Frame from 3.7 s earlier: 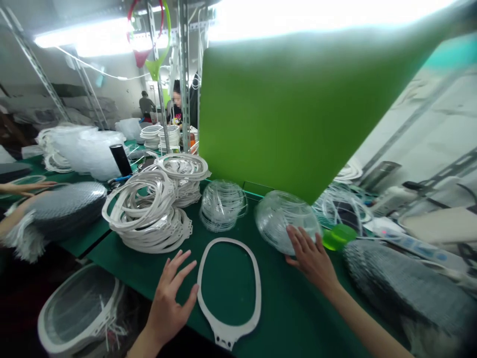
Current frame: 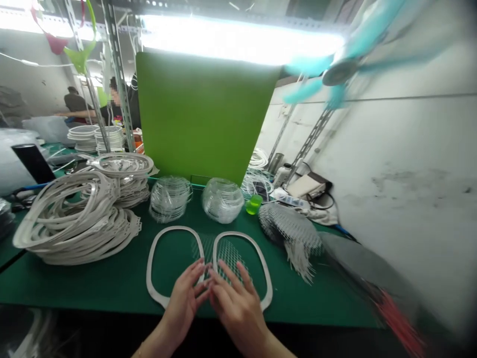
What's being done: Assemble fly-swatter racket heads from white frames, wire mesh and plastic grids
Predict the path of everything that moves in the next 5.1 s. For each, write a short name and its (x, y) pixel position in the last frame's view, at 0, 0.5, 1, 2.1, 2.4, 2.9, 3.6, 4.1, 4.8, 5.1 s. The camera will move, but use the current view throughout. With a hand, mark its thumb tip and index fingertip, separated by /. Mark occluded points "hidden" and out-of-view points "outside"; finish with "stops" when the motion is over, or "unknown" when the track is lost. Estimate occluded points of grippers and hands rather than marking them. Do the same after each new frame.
white racket frame: (242, 268) (242, 268) (242, 268) (242, 268) (242, 268) (242, 268) (242, 268) (242, 268) (238, 272) (238, 277)
diamond wire mesh with white lead: (218, 263) (191, 265) (156, 276) (170, 250) (184, 253) (177, 260) stops
diamond wire mesh with white lead: hidden (290, 225) (298, 229) (244, 271) (243, 275) (243, 275) (243, 275) (240, 278) (241, 265) (239, 271)
left hand: (202, 264)/(205, 258) (177, 277)/(174, 262) (133, 308)/(131, 290) (151, 263)/(149, 253) (157, 272)/(134, 248) (170, 296)/(149, 251) (163, 299)/(169, 272) (227, 319)/(230, 302) (230, 307)/(217, 259) (229, 313)/(220, 263)
right hand: (215, 292)/(206, 284) (290, 236)/(292, 234) (316, 211)/(319, 210) (220, 274)/(223, 261) (197, 257)/(199, 262) (191, 263)/(195, 269) (191, 286)/(189, 275) (260, 264)/(263, 270) (261, 268)/(262, 275) (255, 268)/(257, 275)

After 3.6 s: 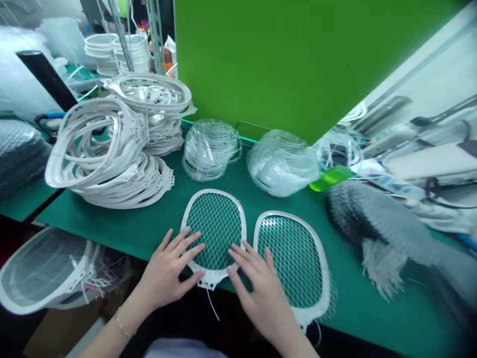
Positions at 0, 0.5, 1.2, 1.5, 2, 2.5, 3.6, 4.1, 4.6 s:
diamond wire mesh with white lead: (295, 265) (285, 262) (297, 255) (292, 262) (288, 263) stops
left hand: (197, 271)/(205, 245) (275, 317)/(278, 295) (281, 308)/(276, 253) (273, 305)/(275, 254) (278, 311)/(282, 275) (277, 262)/(281, 225) (192, 260)/(215, 257) (221, 254)/(228, 216) (225, 218)/(218, 198)
right hand: (233, 270)/(228, 253) (328, 263)/(322, 264) (342, 279)/(329, 277) (328, 273)/(316, 271) (317, 273)/(318, 283) (327, 229)/(325, 215) (324, 313)/(318, 290) (228, 188)/(226, 195) (223, 194)/(220, 195)

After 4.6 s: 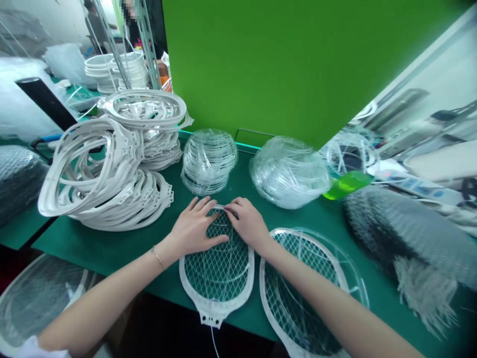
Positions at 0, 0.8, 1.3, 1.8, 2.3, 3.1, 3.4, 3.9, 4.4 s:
clear plastic grid: (318, 288) (318, 288) (318, 288) (318, 288) (318, 288) (318, 288) (309, 285) (298, 295) (300, 296)
left hand: (229, 239)/(221, 214) (229, 243)/(223, 216) (228, 245)/(222, 217) (212, 285)/(221, 235) (203, 302)/(222, 234) (202, 298)/(223, 232) (291, 298)/(292, 254) (315, 283)/(301, 245) (319, 289)/(304, 246)
right hand: (225, 210)/(222, 210) (226, 210)/(228, 215) (218, 310)/(222, 306) (220, 306)/(221, 297) (221, 305)/(222, 300) (239, 279)/(245, 271) (329, 244)/(327, 239) (314, 239)/(307, 238) (313, 242)/(304, 240)

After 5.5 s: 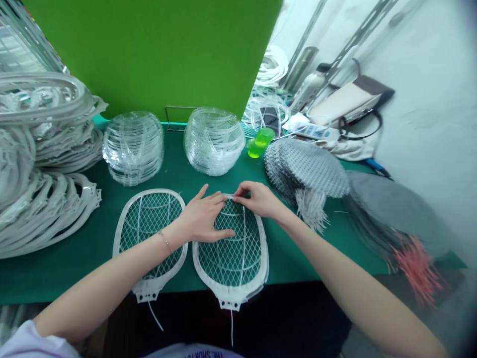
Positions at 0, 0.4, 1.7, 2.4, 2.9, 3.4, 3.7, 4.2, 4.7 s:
clear plastic grid: (233, 246) (232, 246) (232, 246) (229, 241) (230, 241) (229, 240) stops
left hand: (237, 236)/(230, 205) (236, 240)/(229, 207) (234, 242)/(230, 206) (236, 239)/(228, 207) (223, 269)/(235, 232) (219, 291)/(233, 232) (219, 289)/(233, 229) (219, 289)/(235, 233) (218, 288)/(231, 239)
right hand: (233, 199)/(235, 200) (234, 199)/(232, 198) (235, 197)/(233, 198) (229, 198)/(234, 191) (236, 298)/(242, 293) (235, 297)/(236, 292) (234, 298)/(237, 294) (228, 282)/(237, 283) (229, 284)/(237, 292)

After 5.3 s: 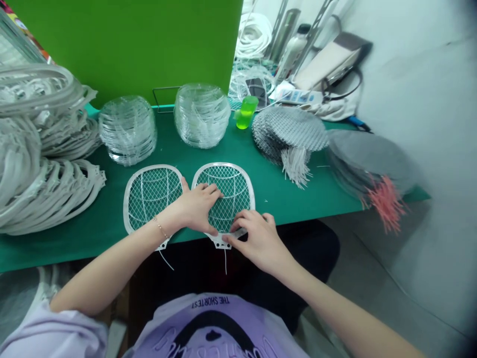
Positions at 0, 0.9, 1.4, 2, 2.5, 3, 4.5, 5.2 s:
fine gray mesh with red lead: hidden hidden hidden hidden hidden hidden (407, 211) (221, 200)
left hand: (218, 235)/(224, 197) (219, 227)/(221, 193) (208, 241)/(209, 234) (207, 234)/(209, 227) (214, 224)/(219, 212) (213, 223)/(215, 214) (194, 231)/(190, 198) (204, 238)/(184, 194)
right hand: (223, 229)/(233, 236) (223, 231)/(230, 230) (230, 233)/(232, 226) (227, 231)/(229, 229) (226, 230)/(230, 231) (225, 228)/(227, 229) (475, 125)/outside (238, 195)/(241, 196)

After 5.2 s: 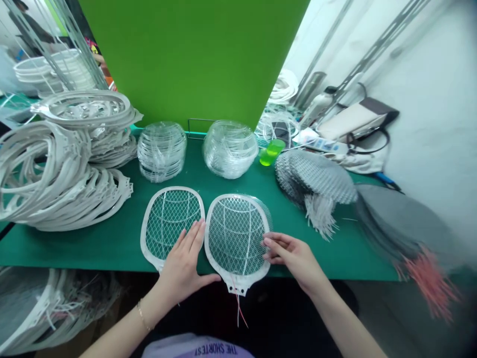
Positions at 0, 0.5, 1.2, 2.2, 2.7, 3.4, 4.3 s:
left hand: (217, 273)/(207, 223) (221, 279)/(224, 240) (220, 277)/(225, 243) (239, 271)/(249, 244) (240, 277)/(251, 239) (235, 275)/(251, 241) (235, 268)/(250, 232)
right hand: (263, 237)/(261, 236) (255, 237)/(260, 237) (254, 237)/(251, 218) (245, 298)/(251, 288) (244, 298)/(240, 297) (239, 306)/(229, 297) (243, 297)/(232, 295)

